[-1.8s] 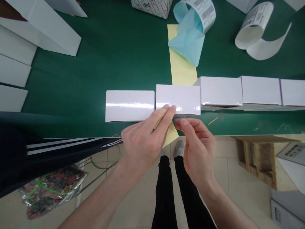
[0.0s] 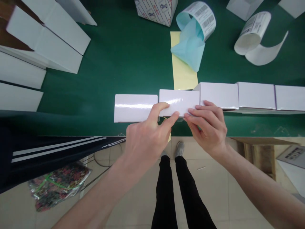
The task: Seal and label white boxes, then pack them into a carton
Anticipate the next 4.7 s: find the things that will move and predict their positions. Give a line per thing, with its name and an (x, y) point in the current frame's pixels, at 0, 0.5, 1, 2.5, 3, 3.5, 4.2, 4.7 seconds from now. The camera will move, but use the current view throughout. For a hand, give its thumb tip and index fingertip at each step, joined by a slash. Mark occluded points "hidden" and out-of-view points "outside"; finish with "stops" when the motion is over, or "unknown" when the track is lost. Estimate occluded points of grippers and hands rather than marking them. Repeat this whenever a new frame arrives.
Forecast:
yellow sticker backing sheet, crumpled: (169, 137) (159, 145) (158, 138) (165, 174) (198, 179) (203, 161) (206, 155) (207, 155)
left hand: (168, 125)/(176, 115) (170, 121)/(174, 115) (166, 120)/(175, 114) (160, 140)/(162, 125) (186, 163)/(186, 152) (196, 173)/(208, 158) (201, 169)/(210, 162) (203, 167)/(205, 164)
right hand: (187, 121)/(186, 118) (189, 122)/(186, 118) (185, 120)/(181, 116) (198, 144)/(197, 133) (207, 169)/(202, 157) (205, 173)/(207, 159) (210, 169)/(212, 168) (210, 168)/(213, 169)

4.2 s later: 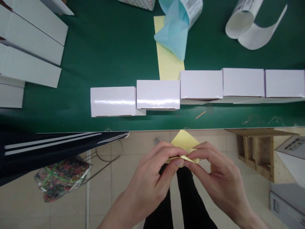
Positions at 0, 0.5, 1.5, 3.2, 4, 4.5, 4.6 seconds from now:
yellow sticker backing sheet, crumpled: (184, 148) (186, 148) (182, 161) (151, 119) (148, 125) (170, 140) (170, 140)
clear round seal sticker: hidden hidden hidden (218, 73) (212, 83) (206, 94) (204, 94)
left hand: (178, 162)/(187, 155) (180, 160)/(183, 157) (176, 161)/(179, 161) (141, 96)/(150, 94) (196, 101)/(198, 93) (195, 101)/(198, 96) (194, 101)/(198, 96)
right hand: (187, 162)/(188, 161) (188, 161)/(189, 162) (187, 165)/(186, 160) (211, 101)/(221, 78) (209, 101)/(215, 91) (214, 103)/(211, 103) (211, 103)/(210, 102)

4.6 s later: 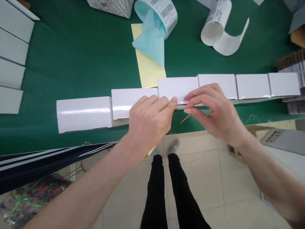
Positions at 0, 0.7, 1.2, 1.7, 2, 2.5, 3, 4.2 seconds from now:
yellow sticker backing sheet, crumpled: (150, 152) (150, 153) (150, 152) (124, 138) (123, 138) (125, 136) (120, 138) (120, 140)
left hand: (172, 109)/(176, 103) (173, 110)/(176, 104) (174, 110)/(176, 103) (177, 110)/(176, 102) (176, 110)/(176, 102) (176, 109)/(176, 100) (176, 108)/(174, 105) (175, 112)/(168, 110)
right hand: (188, 110)/(187, 110) (188, 106)/(186, 108) (187, 108)/(189, 94) (186, 107)/(190, 99) (184, 108)/(183, 110) (185, 107)/(180, 105) (188, 110)/(180, 103) unknown

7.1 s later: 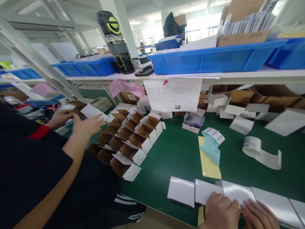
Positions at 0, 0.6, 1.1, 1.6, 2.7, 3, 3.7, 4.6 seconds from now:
yellow sticker backing sheet, crumpled: (201, 215) (201, 215) (202, 213) outside hidden hidden hidden hidden
left hand: (241, 209)/(237, 207) (241, 209)/(236, 209) (241, 208)/(239, 206) (265, 215)/(261, 210) unknown

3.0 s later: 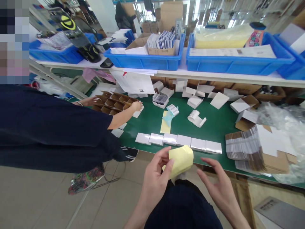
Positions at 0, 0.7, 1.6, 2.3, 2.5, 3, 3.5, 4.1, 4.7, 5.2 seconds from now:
yellow sticker backing sheet, crumpled: (181, 160) (192, 187) (193, 189) (182, 170) (182, 170) (186, 174) (189, 192) (192, 194) (207, 126) (207, 127)
clear round seal sticker: hidden hidden hidden hidden hidden hidden hidden hidden (176, 145) (179, 134)
left hand: (173, 161)/(170, 148) (187, 178)/(193, 171) (190, 175)/(190, 177) (184, 193)/(185, 185) (187, 196)/(187, 190) (191, 200)/(190, 201) (193, 203)/(193, 202) (185, 201)/(196, 198) (176, 158)/(174, 149) (181, 144)/(179, 134)
right hand: (199, 171)/(200, 161) (195, 178)/(193, 177) (202, 180)/(200, 175) (190, 197)/(190, 192) (193, 199)/(192, 196) (196, 204)/(194, 201) (198, 208)/(195, 203) (201, 211)/(195, 195) (215, 125)/(213, 123) (199, 147)/(199, 143)

